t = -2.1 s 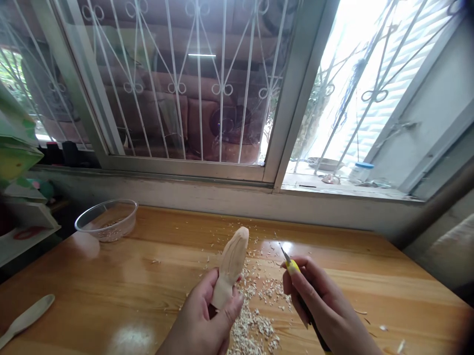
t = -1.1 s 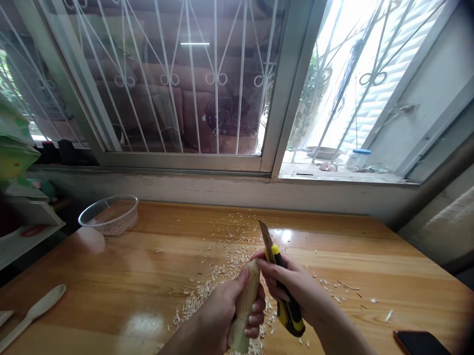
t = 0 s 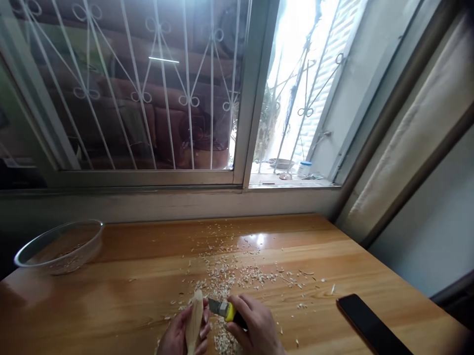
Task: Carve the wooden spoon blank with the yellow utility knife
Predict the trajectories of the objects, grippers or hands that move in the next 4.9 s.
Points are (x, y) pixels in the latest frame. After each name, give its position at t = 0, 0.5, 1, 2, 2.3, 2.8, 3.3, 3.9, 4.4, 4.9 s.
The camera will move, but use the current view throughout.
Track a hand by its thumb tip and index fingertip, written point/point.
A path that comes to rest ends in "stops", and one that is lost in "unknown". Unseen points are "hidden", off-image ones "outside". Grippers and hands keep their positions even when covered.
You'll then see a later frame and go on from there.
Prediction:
carved wooden spoon blank: (194, 323) (202, 353) (201, 328) (200, 336) (196, 328) (202, 342) outside (197, 342) stops
yellow and black utility knife: (231, 313) (224, 317) (225, 317) (225, 325) (225, 320) (234, 302) (223, 321) stops
left hand: (197, 308)/(205, 315) (209, 315)/(212, 302) (212, 315)/(212, 329) (213, 324)/(213, 337) (213, 318)/(210, 328) (196, 300)/(212, 309) (215, 321)/(209, 315) (212, 319)/(204, 331) (211, 325)/(207, 322) (212, 326)/(206, 330)
right hand: (227, 330)/(227, 303) (219, 327)/(224, 311) (218, 329)/(223, 307) (218, 343)/(222, 312) (220, 330)/(223, 312) (232, 309)/(232, 296) (219, 334)/(221, 315) (220, 332)/(223, 313) (217, 339)/(221, 319) (218, 335)/(221, 315)

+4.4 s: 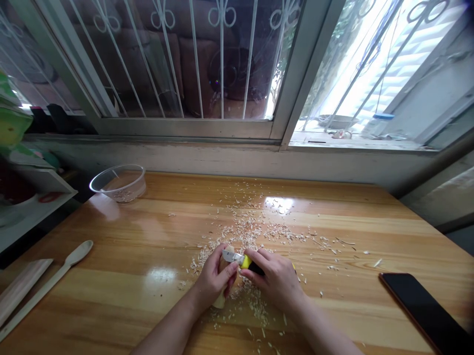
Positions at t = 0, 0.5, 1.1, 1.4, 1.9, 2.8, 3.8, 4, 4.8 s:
carved wooden spoon blank: (223, 269) (222, 268) (222, 268) (222, 268) (222, 268) (223, 271) (229, 271) (228, 270) (227, 260)
yellow and black utility knife: (247, 262) (248, 261) (248, 262) (247, 263) (248, 264) (247, 266) (255, 248) (254, 247) (255, 254)
left hand: (238, 260)/(233, 257) (238, 261)/(232, 262) (238, 261)/(231, 265) (237, 261)/(232, 262) (238, 261)/(232, 260) (239, 266)/(233, 265) (225, 245)/(238, 252) (227, 246)/(238, 246) (232, 261)/(234, 248)
right hand: (243, 271)/(245, 258) (244, 268)/(246, 255) (245, 270)/(245, 256) (243, 271)/(244, 258) (244, 271)/(244, 257) (243, 275)/(243, 261) (252, 253)/(253, 246) (252, 252)/(253, 246) (249, 260)/(249, 248)

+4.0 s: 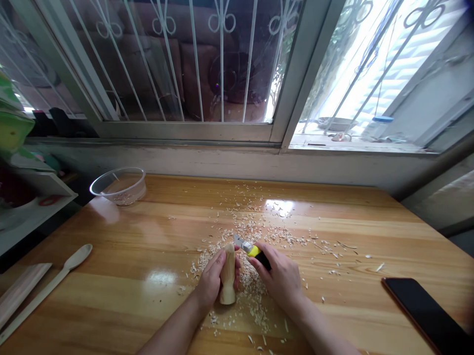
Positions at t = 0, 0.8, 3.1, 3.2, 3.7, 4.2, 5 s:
carved wooden spoon blank: (228, 275) (227, 265) hidden (227, 270) (227, 266) (224, 271) (227, 267)
yellow and black utility knife: (255, 251) (255, 258) (251, 263) (248, 269) (255, 252) (249, 269) (255, 262)
left hand: (228, 251)/(238, 250) (232, 266)/(234, 252) unknown
right hand: (253, 257)/(254, 250) (249, 265)/(249, 252) (250, 267)/(251, 255) (243, 275)/(245, 261) (256, 258)/(258, 249) (244, 278)/(246, 263) (253, 266)/(255, 256)

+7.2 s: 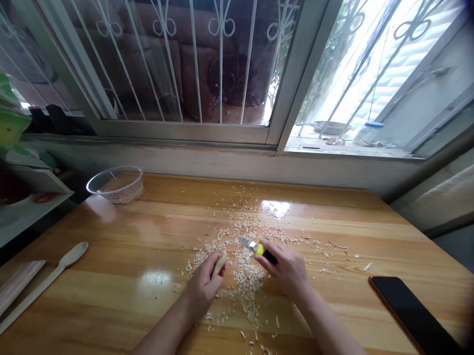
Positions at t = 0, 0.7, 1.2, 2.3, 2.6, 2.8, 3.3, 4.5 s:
carved wooden spoon blank: (219, 265) (218, 269) (219, 270) (215, 283) (213, 283) (216, 280) (215, 278) (217, 268)
yellow and black utility knife: (261, 249) (247, 268) (269, 244) (267, 243) (261, 249) stops
left hand: (222, 278)/(223, 273) (218, 277)/(224, 269) (222, 281)/(222, 280) (224, 284)/(227, 280) (217, 249)/(235, 265) (218, 248)/(233, 256) (218, 243)/(227, 256) (212, 240)/(223, 245)
right hand: (259, 257)/(261, 248) (241, 279)/(247, 264) (266, 250)/(267, 242) (265, 245)/(267, 246) (255, 252)/(262, 250) stops

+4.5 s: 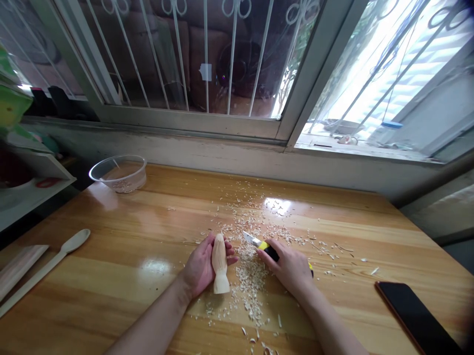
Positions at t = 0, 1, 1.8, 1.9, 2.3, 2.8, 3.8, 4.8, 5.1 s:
carved wooden spoon blank: (220, 263) (219, 261) (225, 267) (225, 268) (225, 266) (220, 264) (222, 271) (223, 264) (223, 272)
yellow and black utility knife: (264, 247) (264, 247) (251, 262) (252, 260) (259, 251) (269, 247) (246, 270) (249, 266) (246, 271)
left hand: (215, 235)/(227, 241) (222, 237)/(228, 240) (211, 230)/(237, 241) (211, 230)/(238, 241) (223, 243)/(236, 240) (231, 247)/(235, 239) (234, 270)/(236, 261) (235, 265)/(233, 273) (234, 270)/(238, 258)
right hand: (259, 249)/(265, 246) (260, 249)/(265, 246) (247, 269)/(249, 263) (248, 268)/(249, 261) (255, 254)/(259, 251) (265, 252)/(266, 242) (242, 279)/(243, 256) (247, 275)/(245, 255) (242, 280)/(242, 257)

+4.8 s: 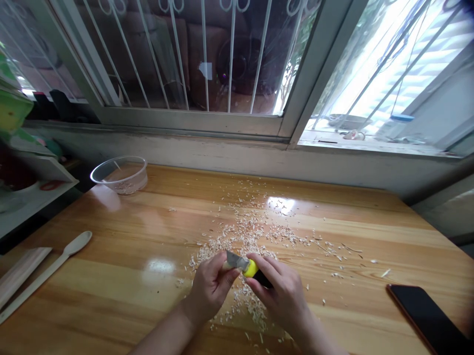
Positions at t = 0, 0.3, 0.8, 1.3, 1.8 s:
carved wooden spoon blank: (224, 267) (224, 276) (221, 280) (221, 278) (223, 276)
left hand: (237, 268)/(235, 276) (236, 273)/(240, 261) (235, 277)/(239, 264) (235, 275)/(237, 264) (236, 273)/(239, 270)

